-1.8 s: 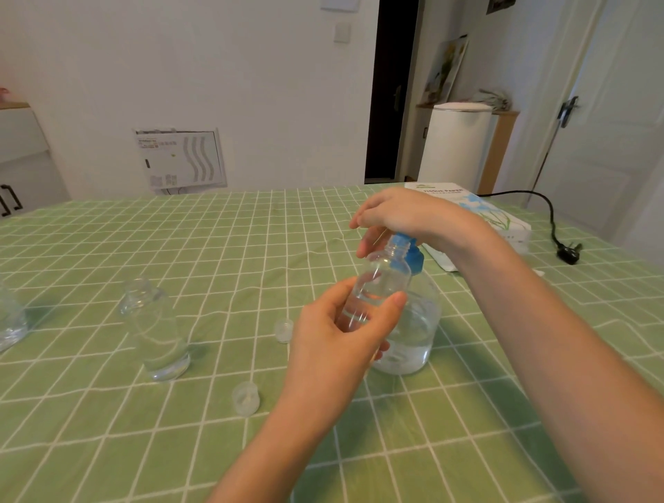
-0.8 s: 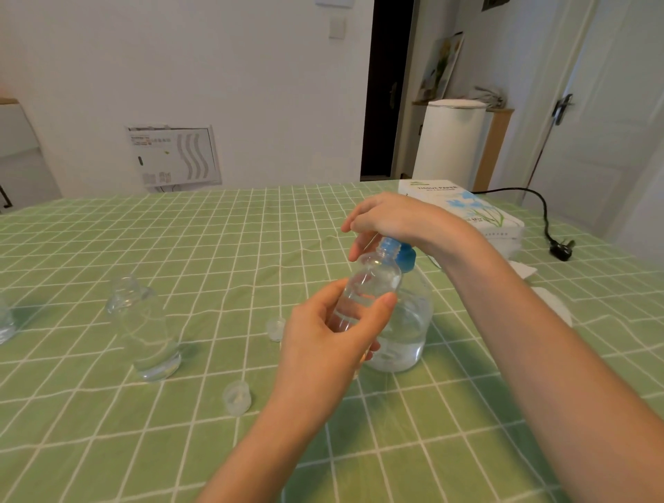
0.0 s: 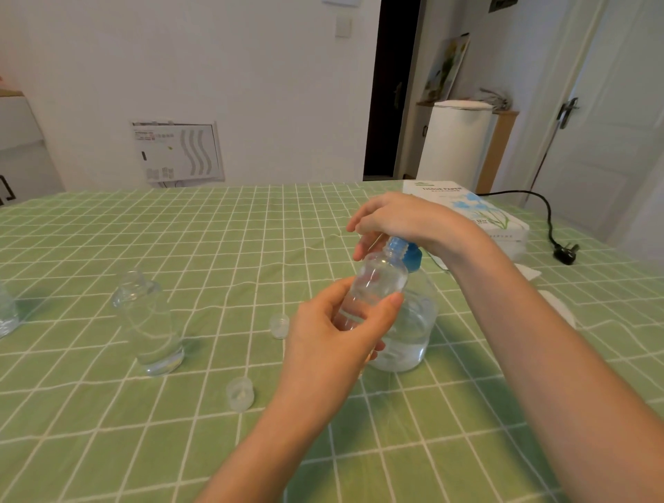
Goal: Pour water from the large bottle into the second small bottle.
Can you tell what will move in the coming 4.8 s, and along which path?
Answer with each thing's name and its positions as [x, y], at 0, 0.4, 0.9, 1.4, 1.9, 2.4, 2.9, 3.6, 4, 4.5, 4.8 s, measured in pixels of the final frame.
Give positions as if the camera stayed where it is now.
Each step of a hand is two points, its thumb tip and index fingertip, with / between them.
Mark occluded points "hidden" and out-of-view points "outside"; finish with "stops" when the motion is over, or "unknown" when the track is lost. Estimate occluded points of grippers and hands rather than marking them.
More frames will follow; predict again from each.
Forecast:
right hand: [354, 229]/[345, 230] [357, 212]/[348, 216] [361, 222]/[350, 230] [361, 223]/[345, 228] [359, 208]/[356, 213] [360, 210]/[365, 218] [357, 220]/[351, 232] [359, 225]/[352, 242] [365, 227]/[351, 240] [366, 225]/[352, 242] [361, 224]/[353, 238]

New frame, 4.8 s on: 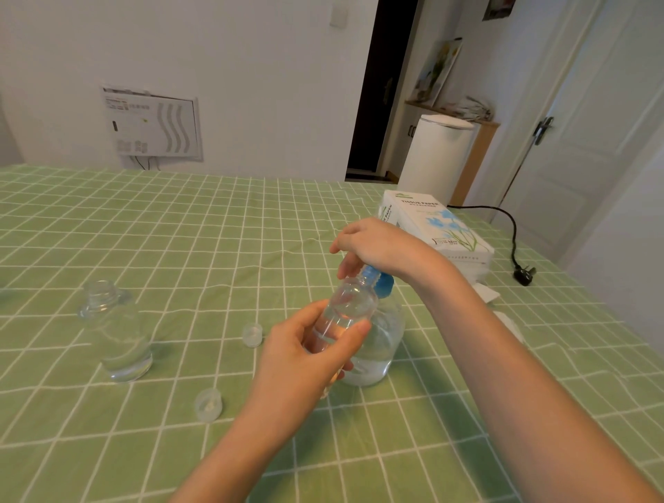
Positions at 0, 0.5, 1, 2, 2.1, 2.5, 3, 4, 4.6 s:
right hand: [339, 242]/[330, 253] [341, 248]/[329, 256] [339, 242]/[339, 250] [343, 242]/[335, 251] [345, 239]/[343, 244] [338, 244]/[327, 250] [347, 237]/[326, 247] [330, 211]/[328, 255] [329, 216]/[328, 252]

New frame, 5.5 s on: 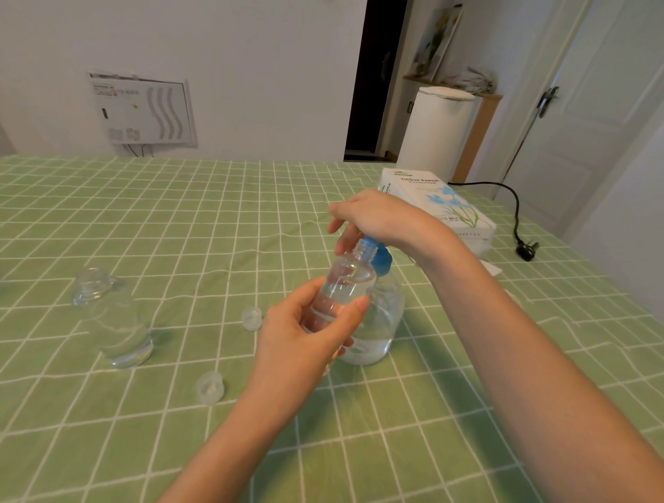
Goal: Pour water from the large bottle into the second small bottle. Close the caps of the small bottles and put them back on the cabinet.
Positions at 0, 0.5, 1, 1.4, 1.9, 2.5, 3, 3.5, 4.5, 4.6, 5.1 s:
small clear bottle: [339, 295] [340, 294] [339, 299] [340, 294] [339, 298] [330, 294] [290, 327] [59, 455] [122, 452] [121, 455] [133, 452]
small translucent bottle cap: [210, 388] [210, 388] [210, 388] [210, 388] [210, 388] [210, 388] [210, 388] [210, 388] [172, 373] [164, 368] [143, 369]
left hand: [370, 298]/[365, 287] [369, 299]/[368, 288] [369, 302]/[366, 292] [367, 298]/[366, 286] [367, 305]/[363, 285] [364, 305]/[350, 272] [317, 334]/[308, 280] [93, 472]/[102, 392] [167, 467]/[147, 390] [158, 473]/[152, 391] [167, 471]/[161, 385]
right hand: [332, 208]/[325, 234] [333, 207]/[327, 230] [337, 218]/[323, 241] [331, 208]/[324, 227] [335, 218]/[320, 233] [331, 214]/[326, 224] [328, 181]/[312, 193] [178, 380]/[183, 344] [160, 392]/[148, 360] [152, 388]/[121, 355] [145, 378]/[86, 351]

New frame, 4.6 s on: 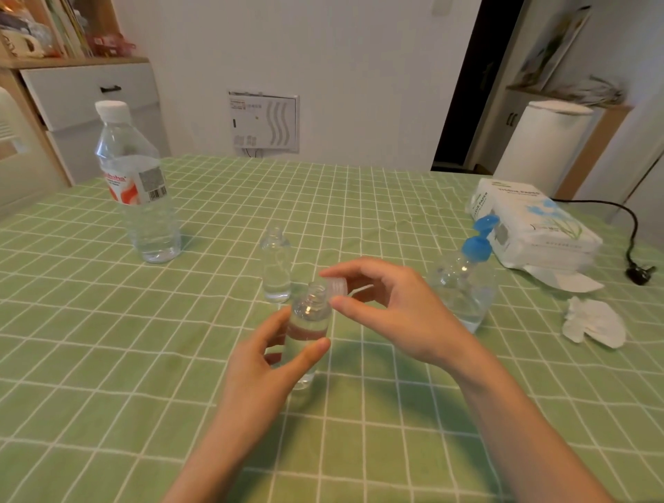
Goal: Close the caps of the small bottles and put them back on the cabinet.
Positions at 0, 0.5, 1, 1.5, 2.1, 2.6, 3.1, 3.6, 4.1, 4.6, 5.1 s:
small clear bottle: [306, 336] [311, 338] [311, 334] [307, 330] [310, 329] [318, 326] [314, 309] [319, 300] stops
small clear bottle: [276, 264] [276, 264] [276, 264] [276, 264] [276, 264] [276, 264] [276, 264] [276, 264] [276, 264] [277, 265] [262, 302]
small translucent bottle cap: [336, 288] [326, 285] [327, 280] [322, 276] [323, 276] [329, 273] [325, 261] [320, 261] stops
small translucent bottle cap: [361, 287] [361, 287] [361, 287] [361, 287] [361, 287] [361, 287] [361, 287] [361, 287] [361, 288] [360, 317] [336, 327]
left hand: [332, 347]/[318, 306] [335, 349]/[323, 305] [337, 344]/[325, 301] [330, 337]/[322, 296] [333, 334]/[324, 294] [340, 337]/[334, 297] [341, 311]/[325, 276] [336, 305]/[322, 274] [304, 326]/[305, 293] [294, 279]/[269, 254] [287, 321]/[278, 300]
right hand: [326, 300]/[314, 275] [326, 291]/[300, 267] [303, 294]/[322, 275] [303, 293]/[300, 251] [311, 289]/[309, 267] [306, 287]/[323, 269] [311, 271]/[307, 252] [358, 300]/[366, 257] [351, 292]/[359, 278] [345, 322]/[350, 308] [325, 336]/[311, 306]

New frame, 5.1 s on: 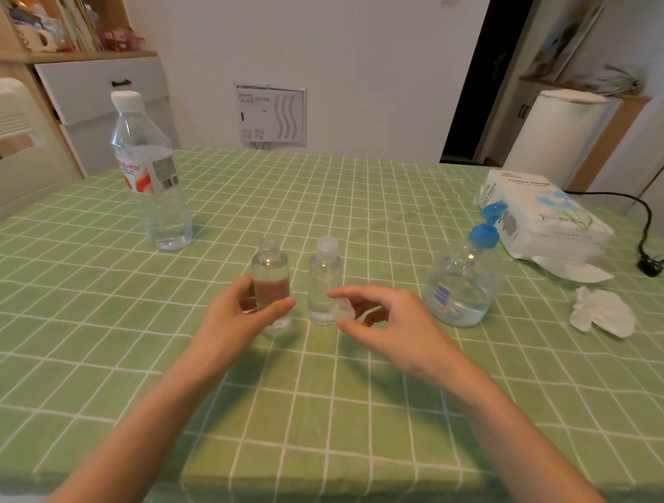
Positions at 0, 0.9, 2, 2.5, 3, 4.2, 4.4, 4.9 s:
small clear bottle: [326, 285] [326, 285] [326, 285] [326, 285] [326, 285] [324, 285] [324, 281] [337, 255]
small clear bottle: [272, 285] [289, 348] [304, 342] [299, 340] [303, 341] [272, 305] [277, 278] [280, 185]
small translucent bottle cap: [328, 247] [328, 247] [328, 247] [328, 247] [328, 247] [328, 245] [328, 241] [346, 212]
small translucent bottle cap: [343, 310] [316, 291] [327, 290] [320, 288] [321, 286] [277, 255] [280, 241] [285, 209]
left hand: [296, 304]/[288, 285] [321, 370]/[314, 335] [332, 364]/[327, 334] [329, 359]/[324, 333] [331, 357]/[324, 331] [303, 311]/[295, 278] [302, 296]/[297, 262] [306, 254]/[304, 234]
right hand: [333, 319]/[320, 289] [313, 301]/[293, 274] [298, 306]/[322, 286] [307, 297]/[295, 260] [309, 289]/[296, 271] [298, 288]/[309, 265] [301, 284]/[310, 262] [317, 257]/[326, 242]

